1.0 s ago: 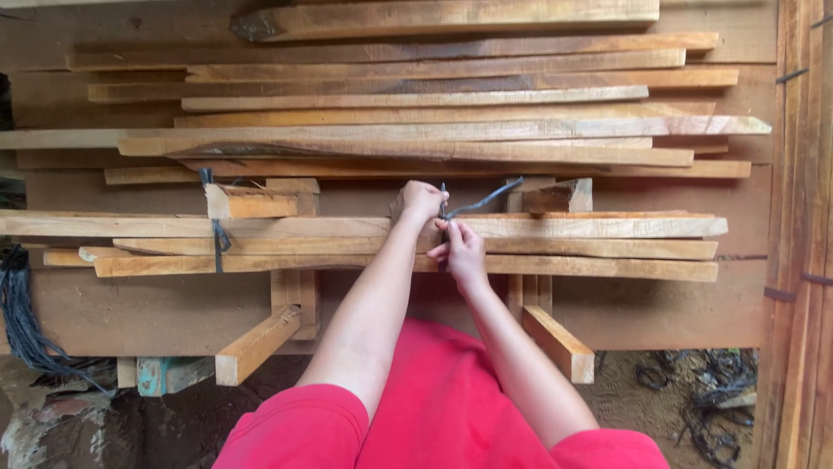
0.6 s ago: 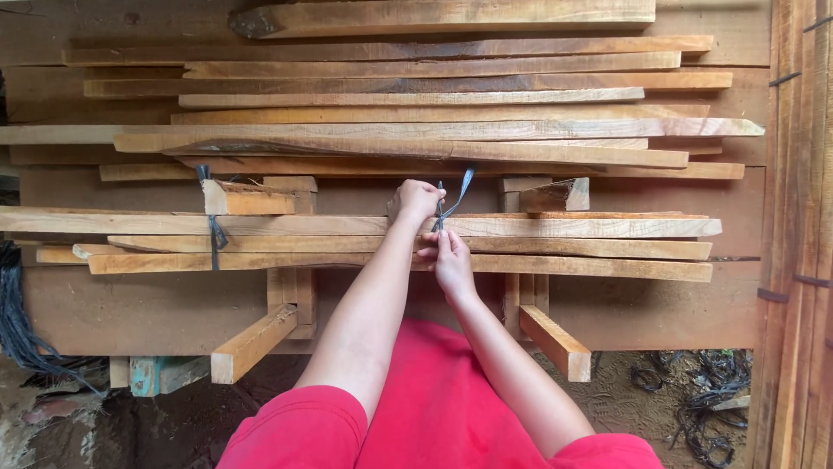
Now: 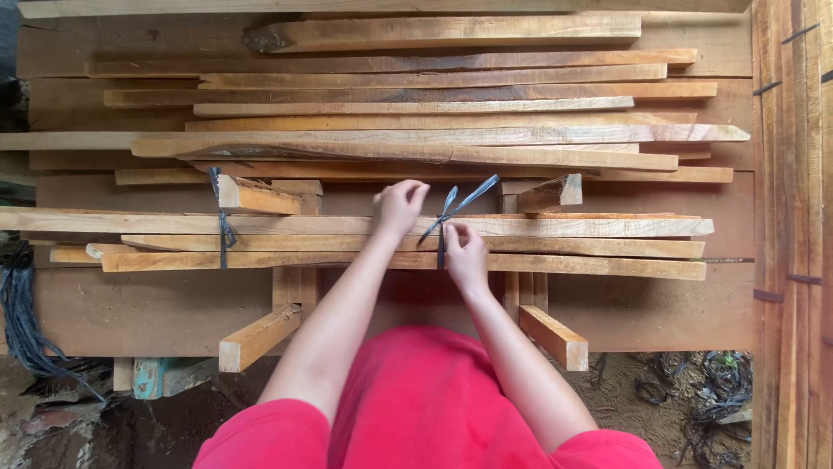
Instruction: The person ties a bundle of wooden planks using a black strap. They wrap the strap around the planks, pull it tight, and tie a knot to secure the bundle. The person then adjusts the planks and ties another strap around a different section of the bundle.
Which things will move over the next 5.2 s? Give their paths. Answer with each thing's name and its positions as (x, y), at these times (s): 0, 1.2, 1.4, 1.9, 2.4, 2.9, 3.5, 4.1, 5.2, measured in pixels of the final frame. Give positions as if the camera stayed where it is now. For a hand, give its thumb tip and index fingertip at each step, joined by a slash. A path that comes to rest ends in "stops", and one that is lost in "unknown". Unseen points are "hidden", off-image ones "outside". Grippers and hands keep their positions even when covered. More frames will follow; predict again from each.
tied bundle of wooden planks: (380, 241) (353, 239) (351, 236) (338, 284) (332, 283) (347, 277) (351, 280) stops
black tying strap: (441, 223) (444, 231) (445, 233) (449, 296) (466, 298) (468, 295) (460, 295) (459, 303) (466, 302)
left hand: (425, 188)/(425, 188) (358, 225)/(358, 208) (358, 231)/(357, 212) (363, 324)/(350, 292) (334, 294)/(340, 265) (342, 296)/(352, 258) (354, 301)/(360, 258) (331, 308)/(338, 315) (334, 284)/(352, 281)
right hand: (448, 229)/(447, 228) (371, 238)/(399, 224) (376, 244)/(400, 213) (388, 309)/(391, 263) (386, 310)/(397, 266) (397, 308)/(401, 263) (390, 307)/(394, 261) (380, 311)/(383, 265) (380, 311)/(384, 265)

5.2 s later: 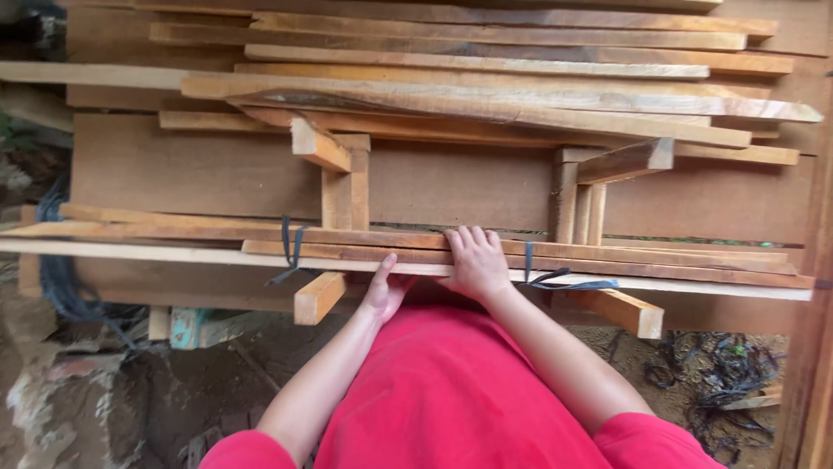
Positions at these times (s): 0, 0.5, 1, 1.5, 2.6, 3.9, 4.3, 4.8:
tied bundle of wooden planks: (406, 254) (401, 248) (404, 217) (402, 206) (403, 214) (404, 201) stops
black tying strap: (528, 272) (530, 270) (534, 200) (528, 189) (525, 200) (524, 209) (519, 199) (519, 194)
left hand: (392, 251)/(403, 249) (391, 245)/(401, 251) (385, 211)/(386, 225) (380, 202)/(383, 217) (370, 201)/(385, 214) (346, 199)/(367, 211) (350, 199)/(365, 209) (344, 199)/(363, 205)
right hand: (440, 279)/(448, 232) (443, 274)/(449, 229) (429, 218)/(447, 201) (427, 202)/(451, 200) (427, 207)/(453, 196) (460, 186)/(487, 187) (458, 186)/(476, 196) (459, 189)/(472, 198)

